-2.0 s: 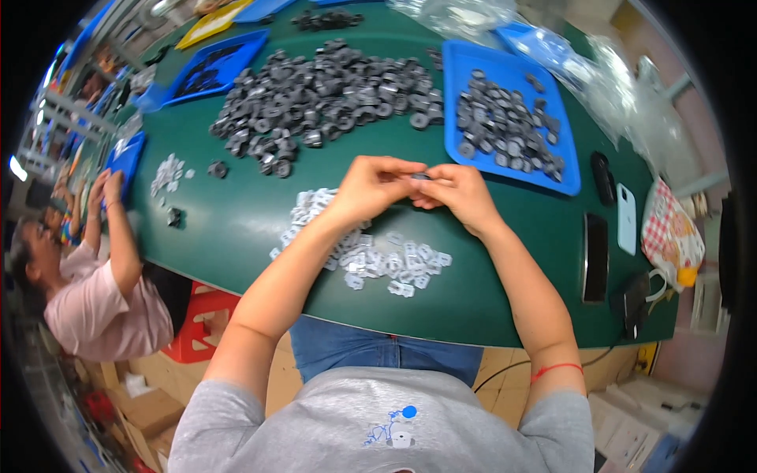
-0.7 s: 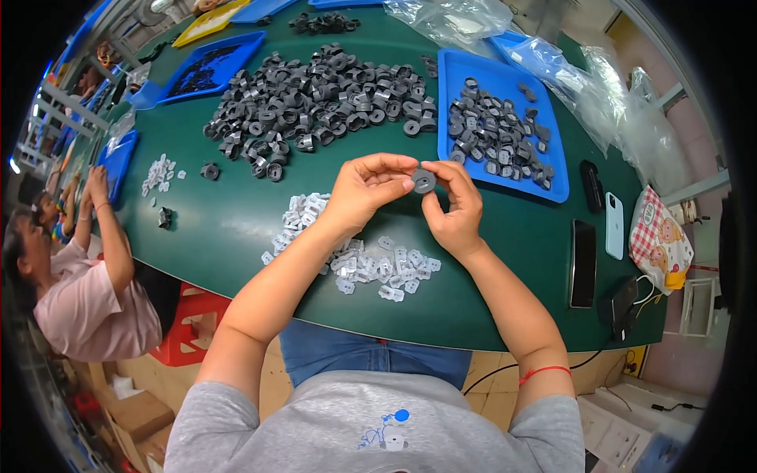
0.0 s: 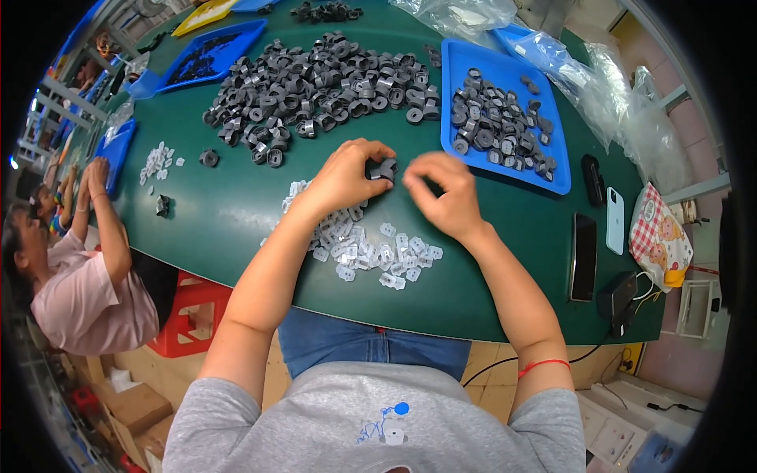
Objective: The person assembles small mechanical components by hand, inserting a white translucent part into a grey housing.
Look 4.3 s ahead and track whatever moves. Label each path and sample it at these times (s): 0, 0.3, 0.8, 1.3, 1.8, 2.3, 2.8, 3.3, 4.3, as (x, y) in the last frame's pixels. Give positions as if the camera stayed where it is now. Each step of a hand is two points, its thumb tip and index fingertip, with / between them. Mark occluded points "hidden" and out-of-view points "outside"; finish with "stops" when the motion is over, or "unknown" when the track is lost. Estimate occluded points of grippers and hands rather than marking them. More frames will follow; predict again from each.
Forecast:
grey round housing: (384, 170) (378, 151) (377, 156) (387, 148) (403, 159) (403, 164) (411, 159) stops
white translucent insert: (388, 229) (390, 223) (410, 177) (429, 157) (422, 155) (415, 168) (422, 166) (415, 164) (417, 161)
left hand: (386, 182)/(393, 155) (381, 163)/(373, 143) (373, 124)/(397, 145) (390, 152)/(407, 136) (402, 177)/(416, 148) (401, 173)/(423, 148) (409, 160)/(426, 146) (405, 156)/(418, 144) (406, 170)/(417, 144)
right hand: (411, 185)/(412, 174) (390, 231)/(388, 219) (417, 174)/(413, 161) (432, 162)/(433, 147) (425, 164)/(423, 148) (415, 179)/(420, 162) (418, 176)/(430, 159) (421, 175)/(420, 157) (425, 165)/(424, 153)

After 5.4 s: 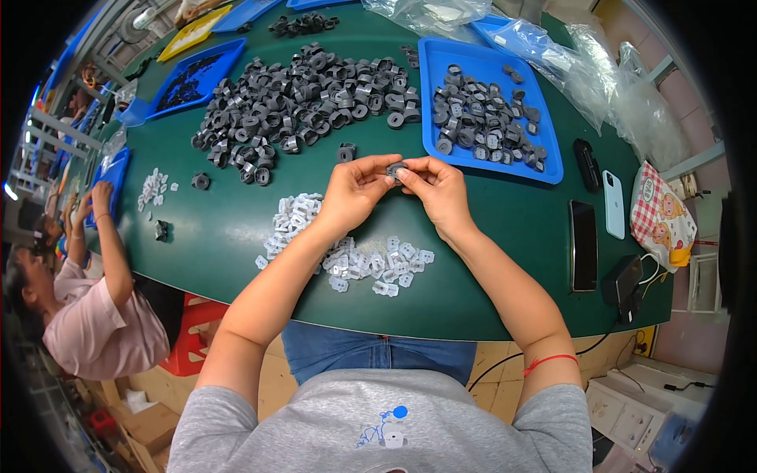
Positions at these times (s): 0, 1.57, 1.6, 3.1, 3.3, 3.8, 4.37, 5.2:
grey round housing: (396, 170) (390, 172) (390, 172) (399, 166) (398, 168) (440, 133) hidden hidden
grey round housing: (345, 153) (345, 153) (345, 153) (345, 153) (345, 153) (351, 155) (356, 157) (382, 176)
left hand: (393, 181)/(398, 161) (389, 174)/(387, 165) (389, 175)/(386, 166) (384, 173)/(394, 156) (385, 168)/(393, 155) (377, 151)/(379, 138) (352, 169)/(349, 157) (373, 175)/(378, 167)
right hand: (399, 173)/(400, 166) (398, 178)/(396, 172) (398, 178)/(395, 173) (412, 179)/(413, 171) (410, 180)/(411, 173) (445, 146)/(451, 132) (361, 223)/(354, 205) (399, 165)/(393, 171)

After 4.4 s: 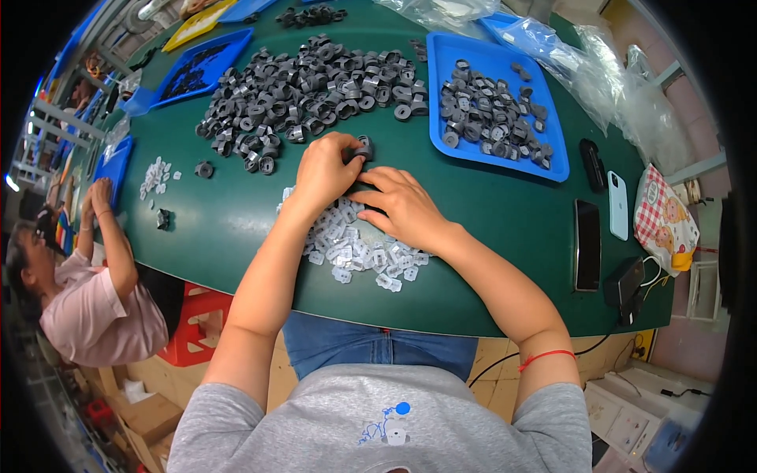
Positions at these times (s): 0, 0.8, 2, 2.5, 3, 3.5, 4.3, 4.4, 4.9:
grey round housing: (363, 148) (389, 167) (389, 152) (391, 149) (390, 147) (390, 146) (399, 158) (398, 160) (406, 158)
left hand: (358, 160)/(356, 148) (380, 166)/(385, 159) (389, 163)/(389, 139) (387, 164)/(390, 137) (385, 160)/(387, 134) (386, 161)/(388, 135) (402, 174)/(398, 146) (405, 177)/(406, 147) (402, 163)/(406, 147)
right hand: (367, 214)/(360, 196) (406, 158)/(400, 163) (411, 166)/(411, 144) (411, 166)/(409, 147) (414, 167)/(414, 161) (413, 168)/(412, 156) (409, 165)/(406, 157) (410, 166)/(408, 156) (418, 168)/(419, 156)

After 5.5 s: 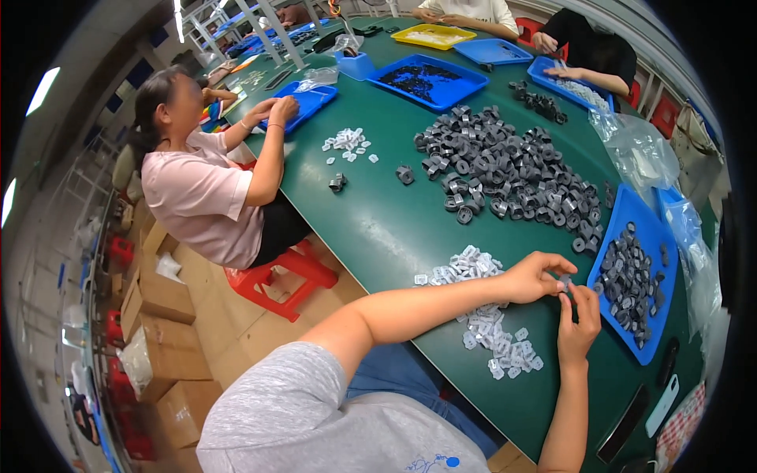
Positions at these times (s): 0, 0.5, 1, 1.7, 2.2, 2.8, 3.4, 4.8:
left hand: (561, 286)/(572, 271) (559, 286)/(574, 274) (554, 284)/(568, 272) (557, 288)/(567, 280) (562, 295)/(574, 284) (554, 279)/(559, 271) stops
right hand: (566, 295)/(572, 286) (575, 293)/(580, 286) (563, 298)/(566, 296) (562, 290)/(571, 277) (568, 292)/(569, 290) (564, 288)/(556, 285) (556, 285)/(553, 283) (558, 285)/(552, 274)

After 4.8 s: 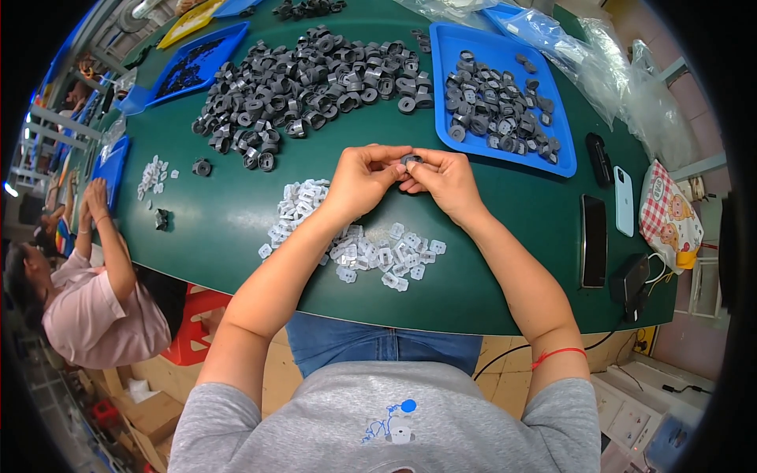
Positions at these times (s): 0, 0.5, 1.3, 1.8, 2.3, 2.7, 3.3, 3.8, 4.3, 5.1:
grey round housing: (409, 161) (403, 159) (401, 156) (406, 154) (422, 165) (425, 155) hidden hidden hidden hidden
grey round housing: hidden hidden hidden hidden hidden (406, 163) (386, 168) (373, 172) (386, 160) (407, 164)
white translucent insert: (396, 231) (396, 231) (396, 231) (396, 231) (396, 231) (396, 231) (396, 231) (396, 231) (395, 223) (424, 162)
small bunch of grey housings: hidden hidden hidden hidden hidden hidden (402, 103) (365, 141) (379, 135) (379, 135)
left hand: (401, 168)/(409, 150) (400, 166)/(402, 152) (396, 158)/(399, 150) (397, 159)/(402, 147) (402, 173)/(407, 167) (396, 161)/(398, 127) (407, 193)/(419, 172) (374, 183)/(377, 167) (398, 174)/(399, 154) (406, 178)/(410, 152)
right hand: (410, 161)/(398, 153) (408, 164)/(399, 160) (404, 160)/(399, 155) (406, 163)/(401, 152) (429, 166)/(438, 161) (430, 162)/(438, 150) (417, 134)/(405, 108) (388, 144)/(381, 124) (397, 231)/(402, 220) (428, 173)/(431, 150)

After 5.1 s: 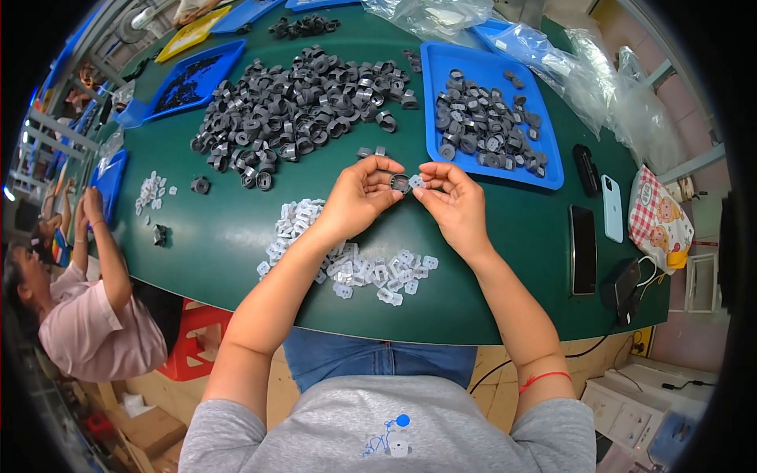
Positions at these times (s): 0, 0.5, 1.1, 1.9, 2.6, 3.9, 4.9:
right hand: (419, 191)/(423, 169) (421, 190)/(421, 167) (416, 196)/(426, 167) (419, 197)/(420, 187) (413, 190)/(418, 175) (409, 191)/(407, 177) (409, 185)/(403, 177)

